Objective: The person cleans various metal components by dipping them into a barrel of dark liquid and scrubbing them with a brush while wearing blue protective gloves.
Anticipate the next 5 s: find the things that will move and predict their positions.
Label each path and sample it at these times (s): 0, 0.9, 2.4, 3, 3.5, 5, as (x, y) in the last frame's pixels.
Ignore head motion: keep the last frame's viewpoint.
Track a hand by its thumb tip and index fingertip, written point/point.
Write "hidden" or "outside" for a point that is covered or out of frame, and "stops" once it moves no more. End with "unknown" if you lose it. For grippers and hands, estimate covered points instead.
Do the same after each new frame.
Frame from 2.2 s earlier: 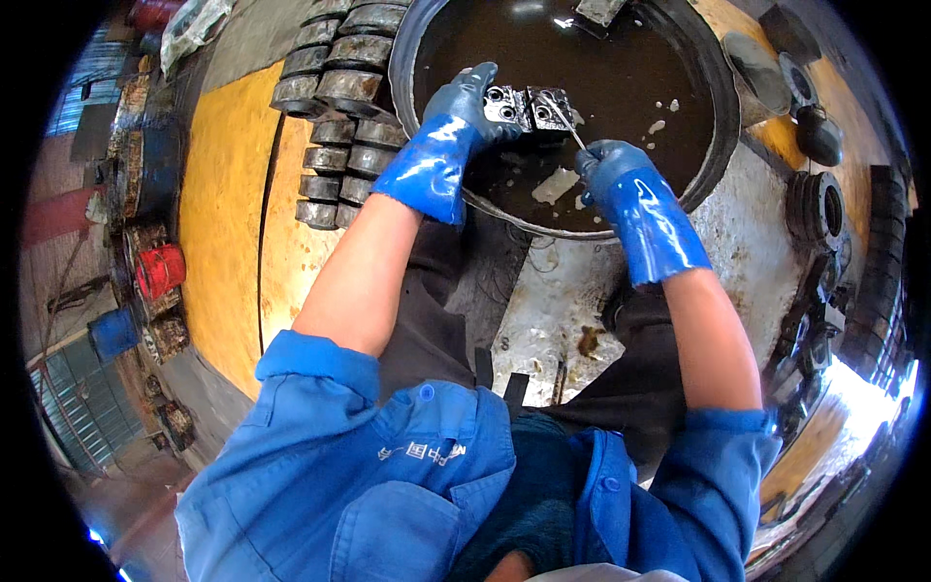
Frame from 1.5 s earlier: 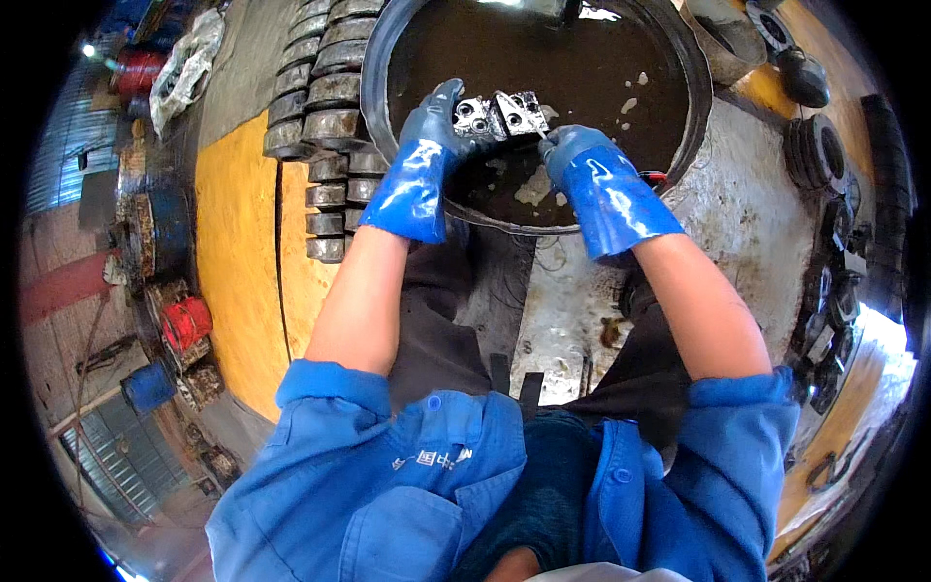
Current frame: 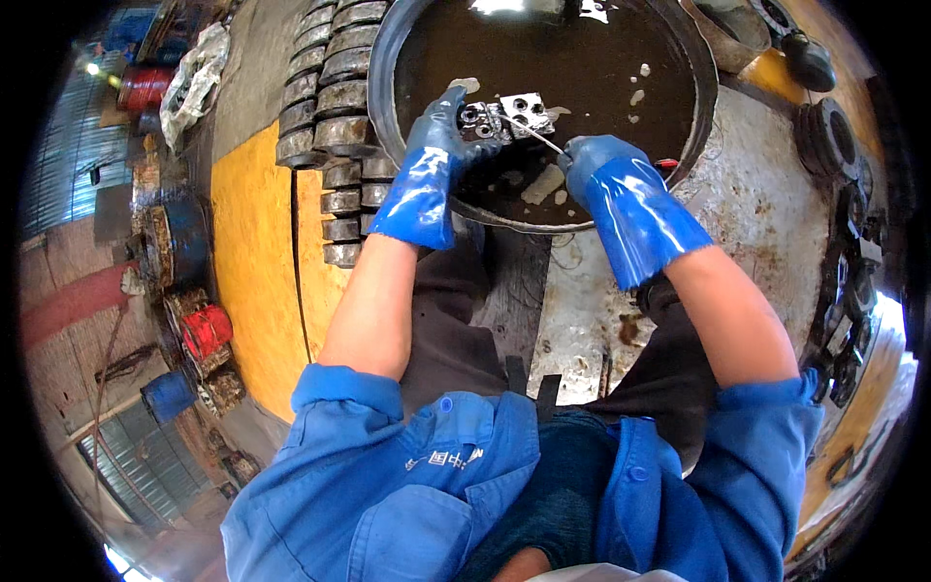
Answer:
thin metal scraping tool: (535, 135) (537, 130) (537, 129) (534, 129) (535, 121) (716, 110)
left hand: (498, 146)/(471, 90) (500, 125)/(459, 93) (502, 133)/(457, 92) (498, 138)/(457, 94) (504, 142)/(465, 97) (496, 139)/(454, 102)
right hand: (566, 162)/(577, 167) (566, 167)/(574, 167) (555, 159)/(562, 164) (552, 159)/(560, 161) (544, 147)/(554, 149) (739, 128)/(741, 123)

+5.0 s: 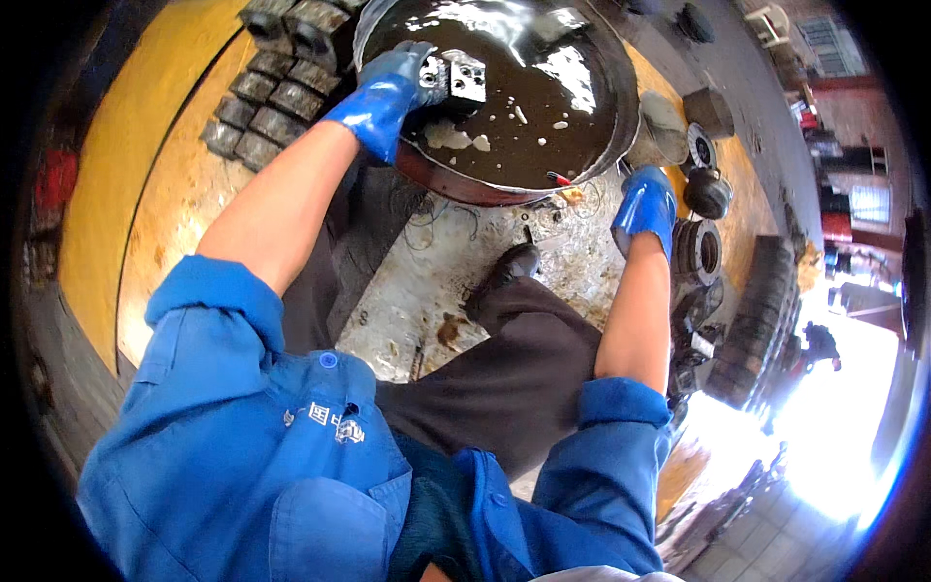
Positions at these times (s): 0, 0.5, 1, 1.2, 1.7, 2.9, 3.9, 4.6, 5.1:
metal block with drilled holes: (452, 81) (464, 85) stops
red-handled brush: (559, 179) (559, 179) (559, 179) (559, 179) hidden (477, 50) (549, 77) (504, 69) (485, 74)
right hand: (636, 186)/(638, 186) (633, 170)/(635, 157) (575, 151)/(589, 132) (554, 170)/(565, 147) (542, 164)/(548, 159) (485, 49)/(497, 61) (550, 58)/(550, 72) (504, 76)/(499, 65) (489, 88)/(477, 73)

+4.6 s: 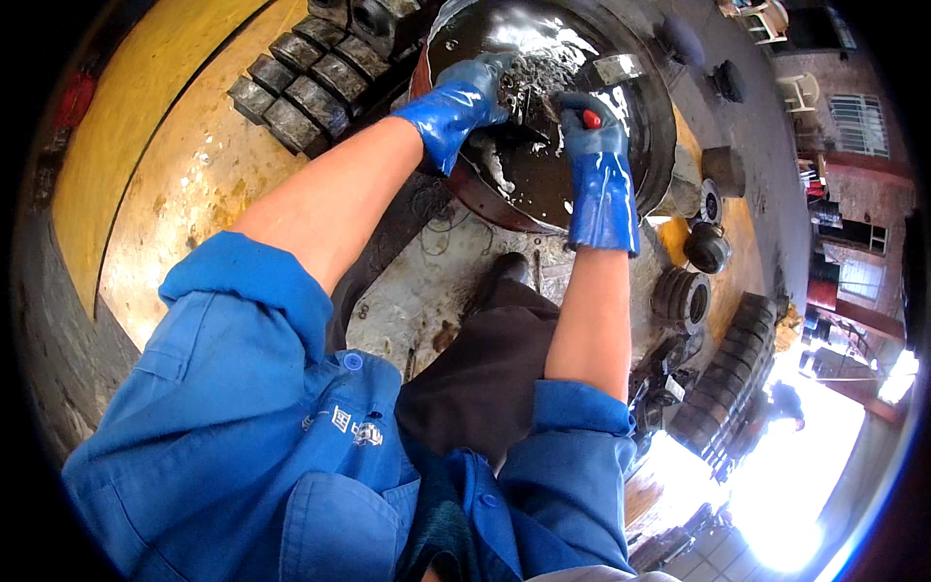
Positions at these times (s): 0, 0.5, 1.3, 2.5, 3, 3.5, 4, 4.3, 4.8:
metal block with drilled holes: (527, 105) (522, 109) (529, 108) (505, 101) (524, 114) (518, 125) (513, 131) (516, 139) (518, 138)
red-handled brush: (573, 115) (561, 120) (578, 145) (588, 105) (573, 109) (567, 142) (562, 161) (575, 168) (575, 168)
left hand: (502, 113)/(511, 59) (503, 113)/(507, 59) (504, 114)/(507, 54) (486, 113)/(485, 53) (501, 126)/(510, 60) (495, 138)/(519, 76) (487, 146)/(526, 93) stops
right hand: (561, 113)/(558, 101) (547, 123)/(540, 106) (568, 140)/(567, 133) (587, 94)/(581, 105) (567, 95)/(561, 94) (561, 124)/(560, 116) (573, 146)/(569, 141) (580, 159)/(576, 152) (574, 158)/(574, 153)

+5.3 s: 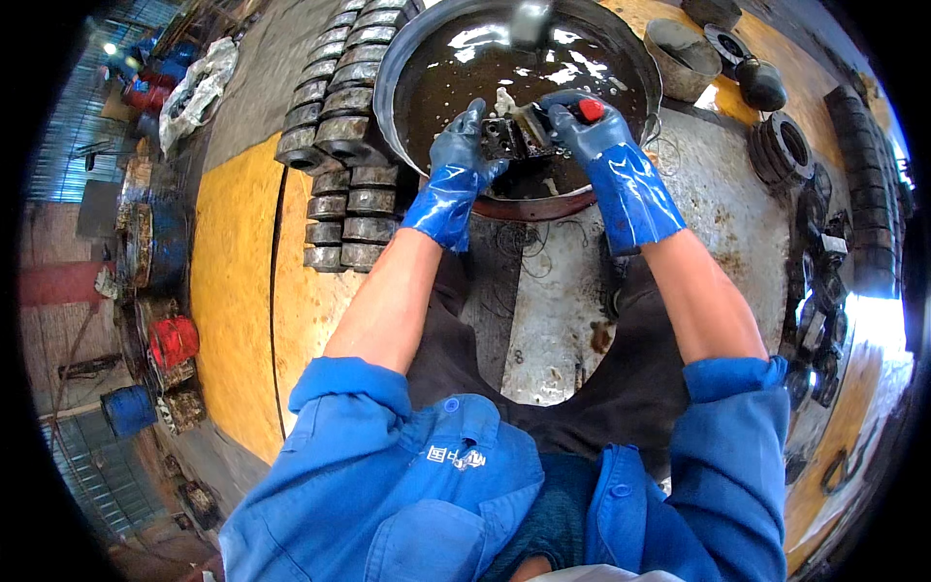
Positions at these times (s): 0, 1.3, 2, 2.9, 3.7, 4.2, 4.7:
metal block with drilled holes: (511, 138) (515, 144) (534, 140) (537, 136) (476, 104) stops
red-handled brush: (556, 122) (552, 129) (588, 133) (586, 128) (543, 109) (581, 109) (610, 113)
left hand: (497, 161)/(477, 105) (506, 167)/(496, 106) (517, 163)/(500, 105) (514, 158)/(493, 101) (527, 157)/(522, 110) (557, 124)/(560, 110) (585, 135)/(589, 120)
right hand: (544, 113)/(538, 106) (545, 117)/(543, 113) (570, 117)/(576, 121) (582, 114)/(585, 118) (524, 99)/(529, 91) (563, 98)/(558, 100) (592, 104)/(584, 111)

